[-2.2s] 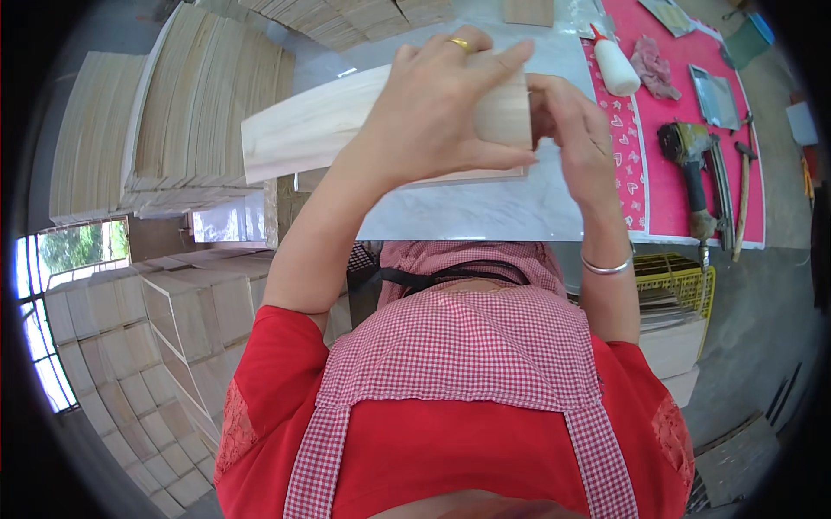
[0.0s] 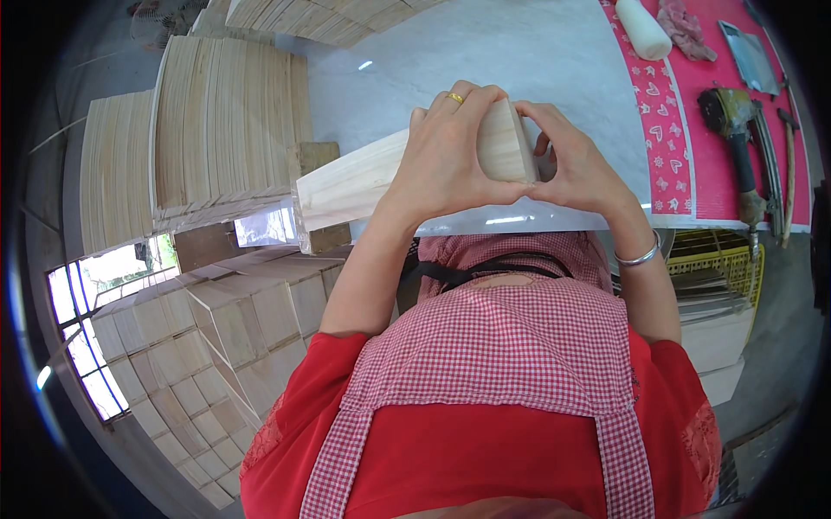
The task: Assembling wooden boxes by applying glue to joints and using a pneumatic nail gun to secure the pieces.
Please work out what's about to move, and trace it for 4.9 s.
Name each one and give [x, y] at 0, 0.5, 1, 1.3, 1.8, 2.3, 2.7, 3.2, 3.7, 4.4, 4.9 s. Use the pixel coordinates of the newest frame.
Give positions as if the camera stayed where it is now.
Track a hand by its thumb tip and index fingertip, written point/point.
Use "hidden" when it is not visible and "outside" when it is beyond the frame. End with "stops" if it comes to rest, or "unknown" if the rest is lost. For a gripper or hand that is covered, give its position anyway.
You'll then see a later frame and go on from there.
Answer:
wooden box frame: [409, 208] [410, 207] [416, 206] [416, 204] [406, 195] [426, 183] [430, 178] [434, 178] [437, 180] stops
long wooden side plank: [413, 166] [411, 166] [414, 165] [413, 164] [413, 164] [412, 154] [407, 150] [408, 151] [410, 153] stops
pneumatic nail gun: [735, 132] [735, 132] [735, 132] [735, 132] [735, 123] [751, 99] [655, 138] [627, 135] [631, 132] [589, 47] [583, 39]
left hand: [517, 188]/[502, 99] [517, 186]/[499, 97] [516, 186]/[498, 97] [518, 184]/[498, 97] [529, 175]/[504, 90] [537, 165]/[513, 80] [540, 164]/[519, 87] [543, 165]/[521, 92] [543, 164]/[520, 92] [547, 168]/[496, 99] [548, 169]/[498, 97]

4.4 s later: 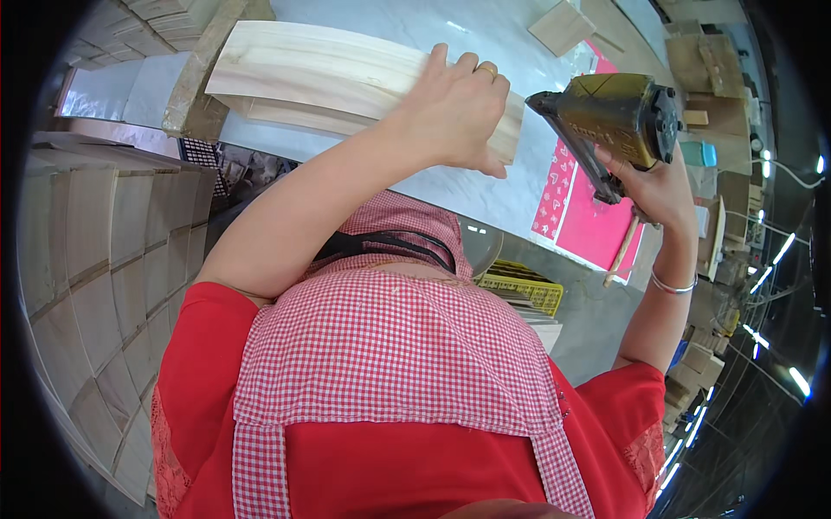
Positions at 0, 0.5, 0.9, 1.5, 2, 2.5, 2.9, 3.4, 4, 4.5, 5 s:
wooden box frame: [364, 119] [364, 121] [372, 117] [492, 126] [468, 109] [484, 117] stops
long wooden side plank: [370, 78] [369, 80] [376, 81] [495, 89] [488, 84] [505, 95] [508, 94] [506, 93] stops
pneumatic nail gun: [610, 122] [606, 115] [633, 137] [660, 185] [648, 140] [593, 64] [573, 51] [570, 55] [569, 51] [552, 14] [549, 12]
left hand: [491, 162]/[488, 89] [490, 163]/[491, 89] [448, 212]/[446, 180] [468, 150]/[472, 106] [398, 61]/[404, 54] [434, 38]/[421, 55] [438, 42]/[424, 52] [431, 52]/[438, 54] [427, 117]/[441, 38] stops
right hand: [598, 154]/[609, 130] [596, 148]/[606, 122] [617, 166]/[627, 142] [646, 217]/[658, 195] [635, 179]/[651, 143] [583, 112]/[589, 80] [569, 98]/[571, 65] [568, 105]/[561, 63] [567, 104]/[556, 53] [547, 59]/[552, 24] [544, 54]/[551, 31]

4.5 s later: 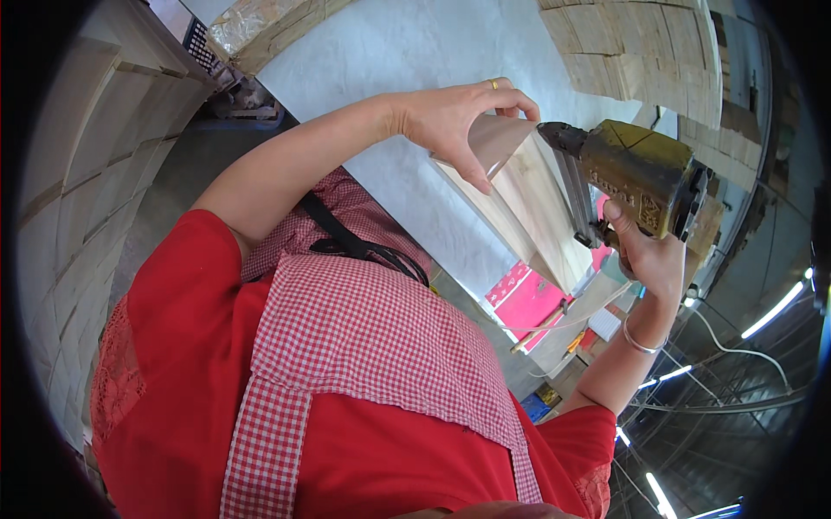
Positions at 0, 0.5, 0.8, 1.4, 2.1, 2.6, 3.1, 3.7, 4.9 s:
wooden box frame: [519, 208] [519, 209] [528, 216] [527, 209] [525, 200] [498, 158] [492, 163] [515, 186] [537, 186]
long wooden side plank: [545, 201] [542, 202] [551, 209] [555, 197] [560, 182] [535, 146] [532, 162] [551, 173] hidden
pneumatic nail gun: [628, 175] [628, 170] [630, 202] [602, 222] [652, 270] [553, 282] [548, 297] stops
left hand: [476, 185]/[529, 121] [474, 186]/[528, 120] [487, 172]/[512, 112] unknown
right hand: [601, 211]/[622, 182] [601, 204]/[616, 182] [599, 236]/[618, 212] [568, 261]/[593, 232] [627, 281]/[639, 276] [537, 296]/[561, 290] [539, 286]/[539, 275] [554, 292]/[540, 252] [576, 303]/[553, 263]

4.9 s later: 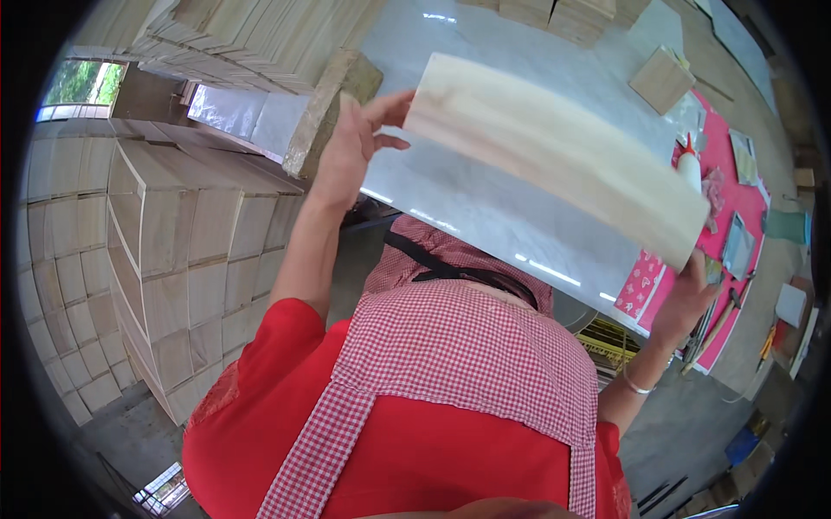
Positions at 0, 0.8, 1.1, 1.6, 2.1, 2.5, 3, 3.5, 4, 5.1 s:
white glue bottle with red nozzle: [689, 171] [689, 171] [722, 180] [544, 166] [519, 159] [523, 126] [531, 90] [599, 124] [665, 177] [702, 255]
left hand: [355, 96]/[417, 104] [524, 179]/[534, 159] [525, 191]/[540, 175] [531, 227]/[553, 205] [532, 232]/[554, 212] [532, 230]/[558, 208] [533, 227]/[557, 204] [530, 226]/[550, 205] [526, 228]/[547, 202] unknown
right hand: [715, 278]/[676, 241] [679, 171]/[700, 179] [711, 174]/[725, 183] [544, 183]/[583, 143] [513, 179]/[547, 128] [516, 141]/[552, 101] [522, 99]/[561, 70] [592, 131]/[632, 111] [657, 179]/[694, 168] [696, 255]/[724, 251]

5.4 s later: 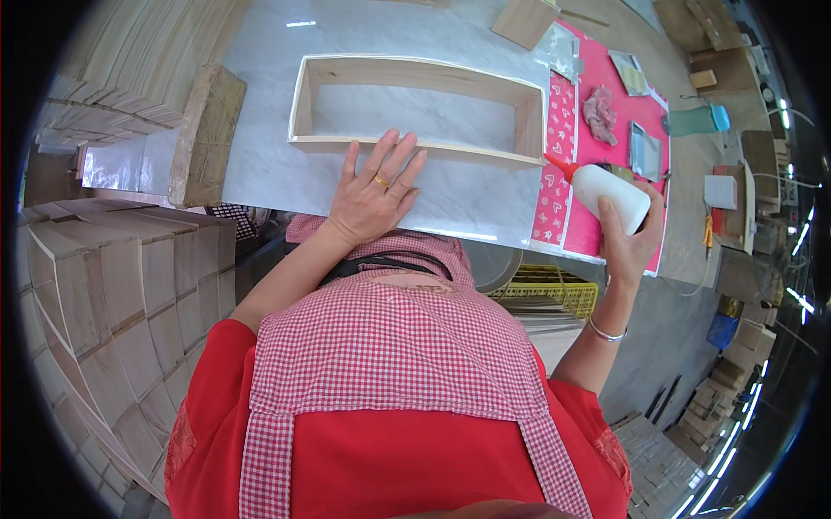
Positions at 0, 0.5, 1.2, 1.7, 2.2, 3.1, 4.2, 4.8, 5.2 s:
white glue bottle with red nozzle: [606, 196] [410, 144] [448, 146] [560, 181] [607, 203] [574, 105] stops
thin plywood panel: hidden hidden hidden hidden hidden hidden [573, 401] [453, 87] [400, 93]
left hand: [411, 192]/[423, 154] [426, 199]/[432, 168] [421, 203]/[430, 179] [417, 210]/[429, 184] [414, 210]/[425, 181] [390, 209]/[400, 180] [402, 205]/[413, 177] [292, 171]/[278, 163] [308, 148]/[293, 131]
right hand: [602, 198]/[632, 183] [423, 152]/[456, 114] [455, 149]/[488, 114] [561, 184]/[591, 165] [604, 204]/[630, 193] [585, 119]/[600, 128] [543, 382]/[547, 409] [524, 173]/[532, 71] [498, 146]/[467, 52]

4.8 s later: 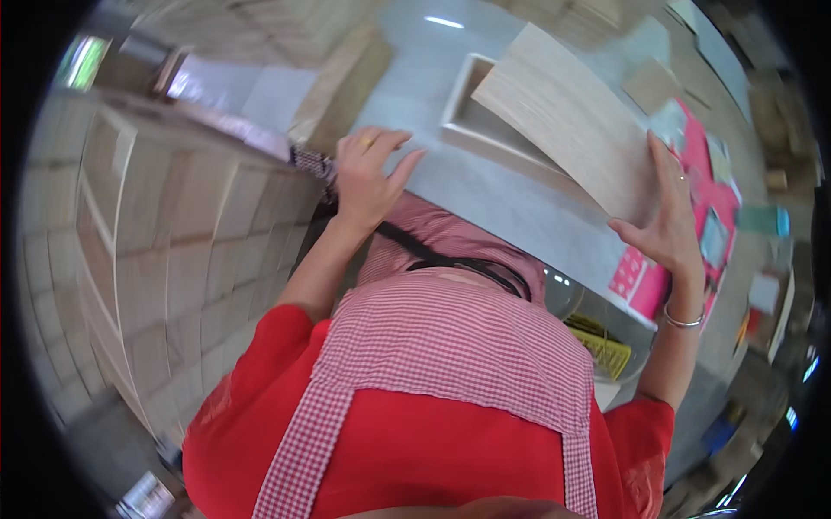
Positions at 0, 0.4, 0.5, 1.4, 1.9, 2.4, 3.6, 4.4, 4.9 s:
thin plywood panel: [574, 123] [524, 115] [531, 120] [543, 135] [558, 137] [557, 140] [547, 131] stops
left hand: [414, 156]/[403, 144] [436, 139]/[425, 118] [440, 137]/[429, 119] [425, 134]/[415, 121] [420, 131]/[409, 120] [414, 132]/[405, 121] [600, 192]/[610, 149] [604, 188]/[618, 145] [525, 172]/[540, 105]
right hand: [621, 218]/[651, 131] [605, 188]/[601, 98] [605, 187]/[601, 100] [580, 180]/[581, 106] [635, 225]/[640, 218] [629, 217]/[635, 218] [677, 274]/[682, 274] [668, 268]/[670, 272] [669, 259]/[672, 267]

